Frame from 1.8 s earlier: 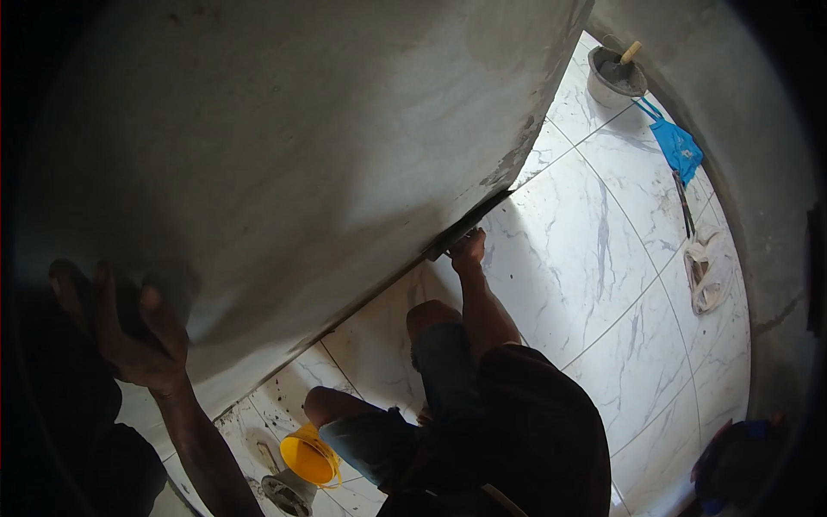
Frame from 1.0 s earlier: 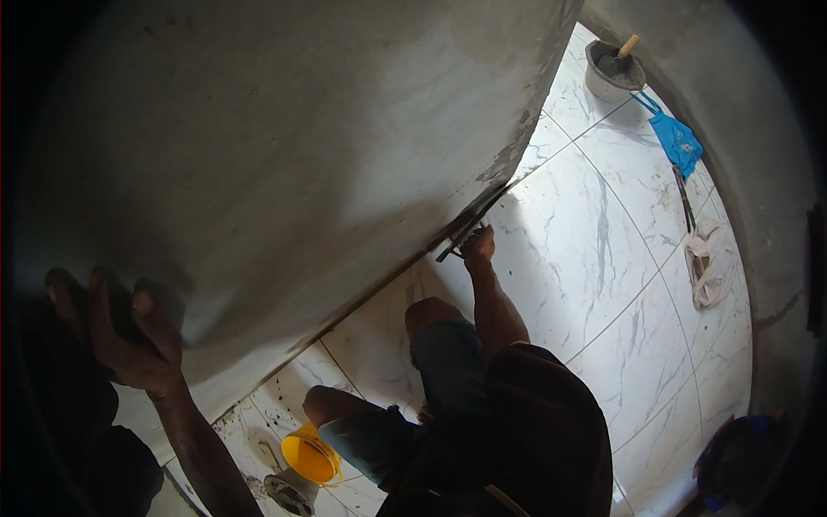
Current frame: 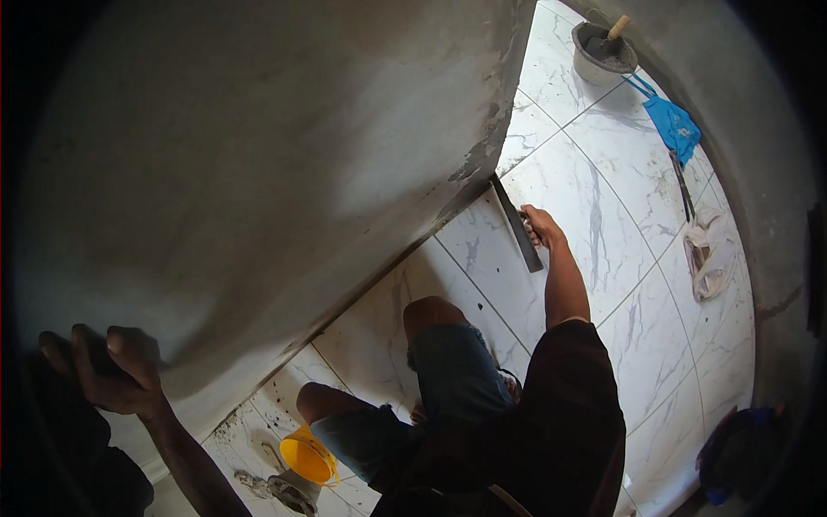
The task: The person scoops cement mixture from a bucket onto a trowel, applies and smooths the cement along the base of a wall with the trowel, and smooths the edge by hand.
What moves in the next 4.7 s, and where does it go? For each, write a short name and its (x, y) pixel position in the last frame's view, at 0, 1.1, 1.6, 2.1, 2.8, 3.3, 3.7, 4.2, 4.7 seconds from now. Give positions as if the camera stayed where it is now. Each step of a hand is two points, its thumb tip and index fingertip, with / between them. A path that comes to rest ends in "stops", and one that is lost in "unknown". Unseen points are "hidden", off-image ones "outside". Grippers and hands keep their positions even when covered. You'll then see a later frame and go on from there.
rectangular metal plastering trowel: (517, 225) (557, 237) (590, 221) (546, 179) (530, 153) (529, 159) (512, 185) (521, 164) (512, 162)
left hand: (105, 336)/(72, 325) (116, 307)/(78, 292) (117, 318)/(89, 297) unknown
right hand: (524, 205)/(527, 222) (567, 231)/(565, 243) (599, 218)/(601, 229) (563, 193)/(566, 192) (543, 162)/(528, 158) (542, 167)/(527, 161) (524, 195)/(521, 191) (528, 183)/(535, 179) (524, 176)/(526, 170)

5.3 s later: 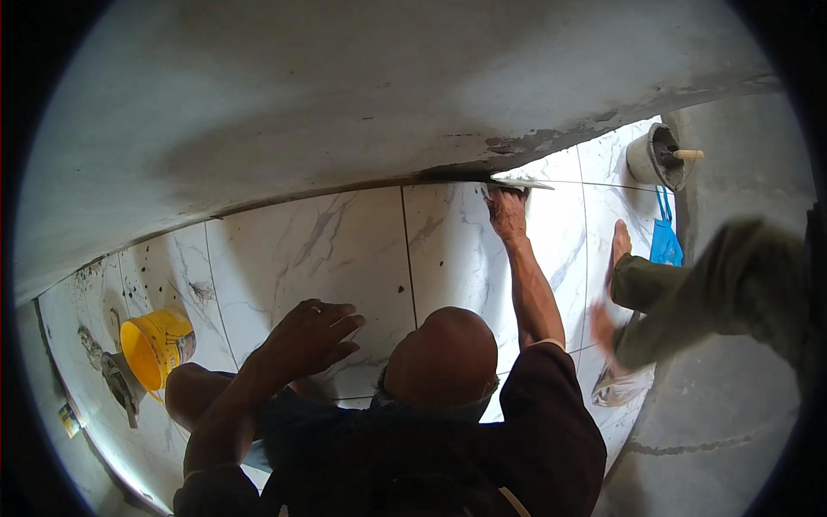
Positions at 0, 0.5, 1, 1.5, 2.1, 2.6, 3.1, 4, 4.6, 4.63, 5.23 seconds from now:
rectangular metal plastering trowel: (492, 181) (509, 187) (519, 185) (500, 179) (507, 177) (495, 178) (519, 178) (492, 188) (524, 173) (528, 174) (506, 171)
right hand: (487, 200)/(492, 195) (507, 206)/(514, 201) (514, 202)/(523, 196) (496, 195)/(503, 191) (506, 193)/(514, 188) (492, 198)/(499, 193) (514, 199)/(524, 196) (491, 208)/(496, 200) (521, 193)/(529, 186) (524, 192)/(534, 182) (506, 193)/(512, 186)

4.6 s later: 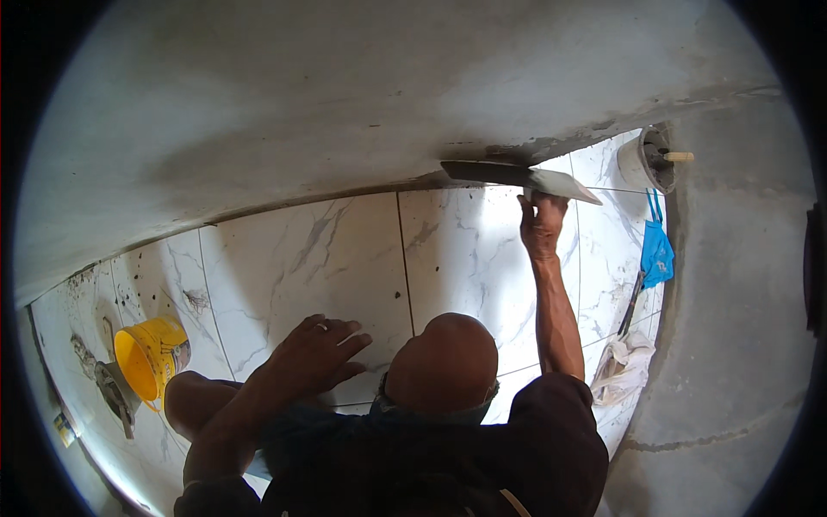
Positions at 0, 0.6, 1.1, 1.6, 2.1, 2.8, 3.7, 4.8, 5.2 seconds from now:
rectangular metal plastering trowel: (525, 178) (502, 175) (487, 187) (527, 175) (499, 174) (480, 188) (502, 176) (547, 181) (532, 166)
right hand: (520, 197)/(530, 187) (502, 197)/(508, 190) (482, 207)/(486, 199) (525, 196)/(534, 194) (499, 198)/(506, 192) (474, 205)/(482, 196) (505, 198)/(513, 193) (549, 199)/(557, 194) (539, 191)/(549, 187)

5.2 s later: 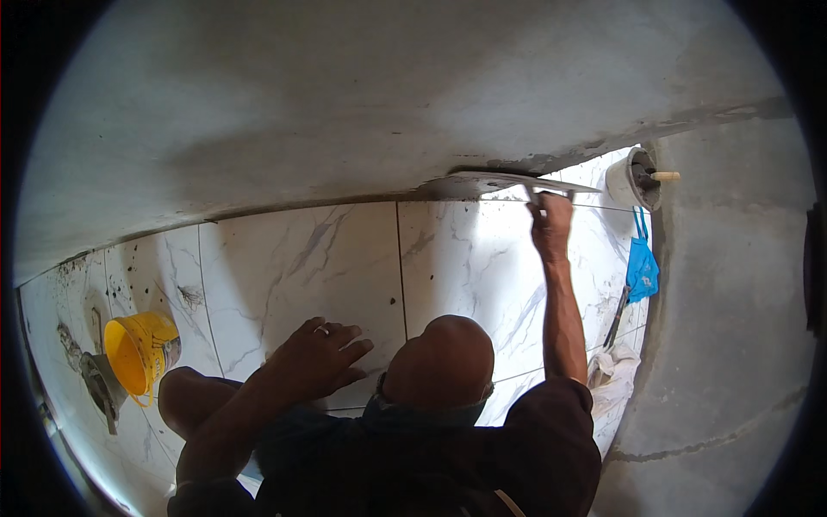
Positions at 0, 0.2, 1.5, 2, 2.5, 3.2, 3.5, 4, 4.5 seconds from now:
rectangular metal plastering trowel: (527, 182) (541, 195) (538, 185) (498, 193) (544, 196) (529, 192) (506, 193) (506, 207) (547, 191)
right hand: (532, 207)/(542, 203) (537, 218)/(542, 218) (539, 208)/(547, 204) (496, 212)/(503, 209) (546, 212)/(557, 208) (537, 220)/(546, 209) (506, 214)/(512, 209) (505, 224)/(513, 212) (538, 207)/(551, 198)

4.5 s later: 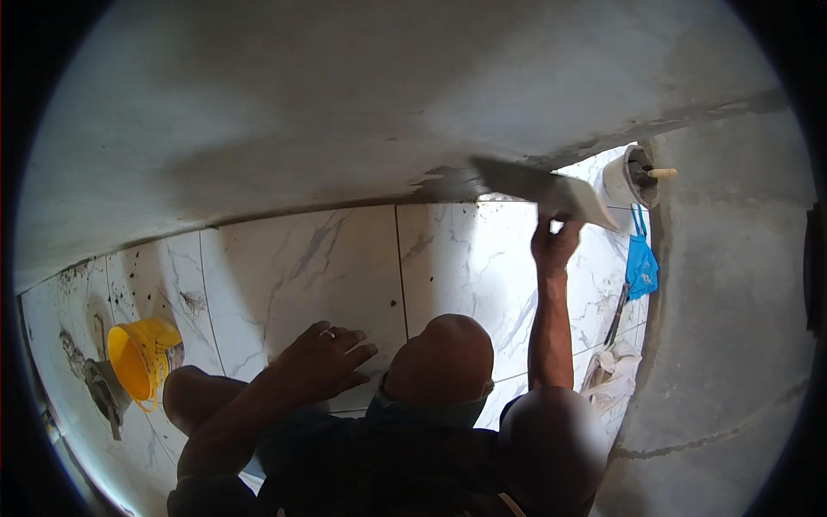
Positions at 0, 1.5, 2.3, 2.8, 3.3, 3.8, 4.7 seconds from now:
rectangular metal plastering trowel: (545, 190) (483, 227) (534, 169) (480, 222) (473, 186) (449, 201) (445, 182)
right hand: (537, 207)/(549, 197) (501, 241)/(482, 235) (573, 156)/(554, 156) (481, 228)/(476, 224) (466, 190)/(470, 184) (442, 204)/(444, 197) (440, 196)/(442, 191)

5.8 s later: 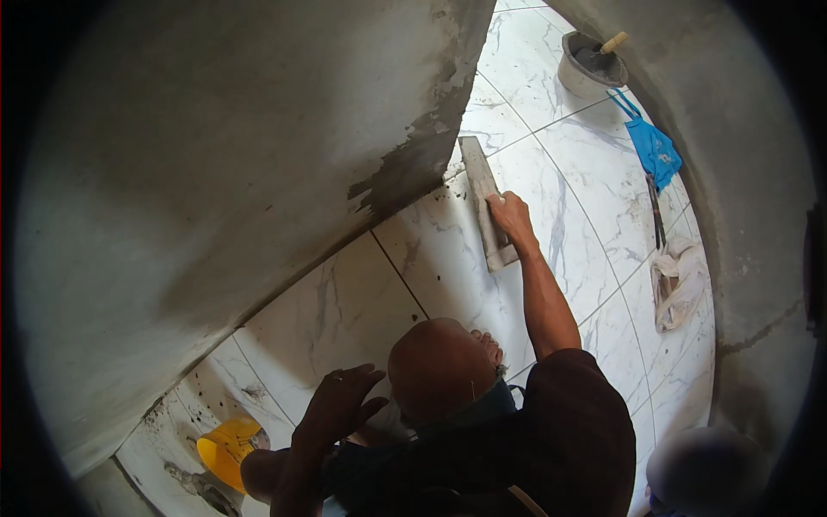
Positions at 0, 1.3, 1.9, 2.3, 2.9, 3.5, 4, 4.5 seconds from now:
rectangular metal plastering trowel: (487, 204) (457, 242) (386, 222) (381, 203) (481, 225) (451, 180) (464, 151) (447, 177)
right hand: (490, 194)/(501, 203) (467, 234)/(460, 245) (412, 215)/(398, 220) (392, 202)/(379, 204) (477, 244)/(472, 236) (459, 194)/(454, 183) (472, 171)/(467, 154) (451, 194)/(451, 183)

